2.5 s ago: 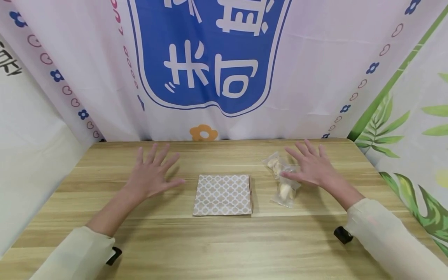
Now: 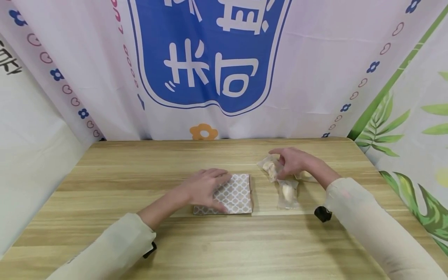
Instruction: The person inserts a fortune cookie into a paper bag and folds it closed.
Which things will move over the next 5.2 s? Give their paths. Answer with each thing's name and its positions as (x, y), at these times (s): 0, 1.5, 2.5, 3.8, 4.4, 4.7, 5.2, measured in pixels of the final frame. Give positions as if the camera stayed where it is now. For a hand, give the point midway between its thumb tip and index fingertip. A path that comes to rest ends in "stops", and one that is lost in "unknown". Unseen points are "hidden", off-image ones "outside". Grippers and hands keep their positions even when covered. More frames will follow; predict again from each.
right hand: (267, 165) (242, 189) (241, 194) (237, 190) (235, 189) (236, 187) (237, 184)

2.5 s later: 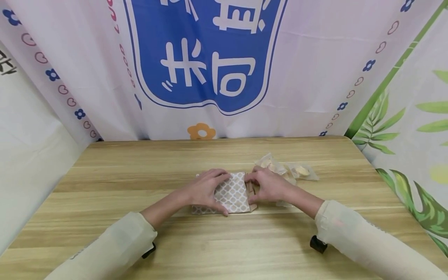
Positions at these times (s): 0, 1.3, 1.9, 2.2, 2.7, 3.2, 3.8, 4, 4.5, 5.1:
right hand: (239, 193) (235, 189) (233, 189) (234, 187) (235, 184) (236, 183) (237, 183) (238, 182) (235, 189) (237, 187)

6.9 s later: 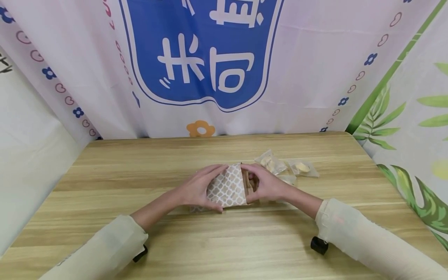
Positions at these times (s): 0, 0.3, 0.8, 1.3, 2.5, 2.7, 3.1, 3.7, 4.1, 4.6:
right hand: (235, 183) (235, 183) (236, 181) (235, 179) (235, 183) (237, 183) (242, 176) (253, 165) (259, 160) (263, 158)

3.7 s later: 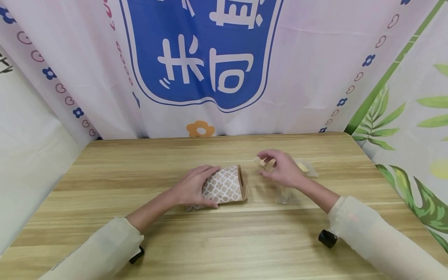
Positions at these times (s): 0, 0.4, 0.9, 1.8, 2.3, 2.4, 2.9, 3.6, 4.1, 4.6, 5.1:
fortune cookie in clear wrapper: (267, 163) (267, 163) (268, 164) (268, 164) (268, 164) (268, 164) (266, 162) (263, 163) (261, 167) (253, 181) (251, 180)
right hand: (253, 165) (258, 161) (262, 158) (265, 164) (265, 163) (265, 163) (264, 162) (260, 162) (257, 166) (249, 178) (246, 176)

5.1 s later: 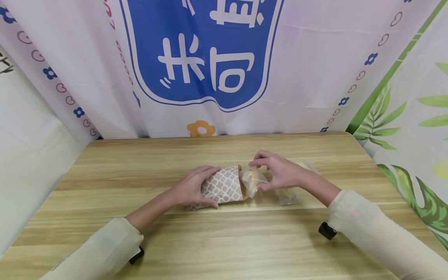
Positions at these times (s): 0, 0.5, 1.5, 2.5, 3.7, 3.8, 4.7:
right hand: (247, 176) (249, 176) (245, 175) (244, 177) (243, 181) (243, 181) (236, 178)

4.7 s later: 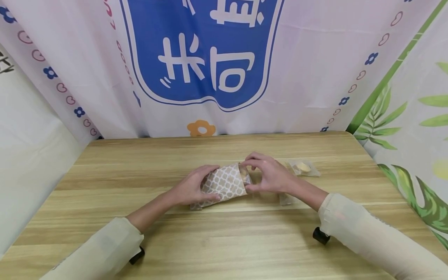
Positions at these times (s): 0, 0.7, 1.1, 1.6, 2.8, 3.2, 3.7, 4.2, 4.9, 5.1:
fortune cookie in clear wrapper: (287, 198) (287, 198) (287, 198) (287, 198) (287, 198) (287, 198) (287, 198) (287, 198) (285, 188) (284, 188)
right hand: (237, 178) (236, 178) (237, 178) (238, 183) (256, 168) (263, 167) (268, 174) (273, 176) (277, 182) (277, 185)

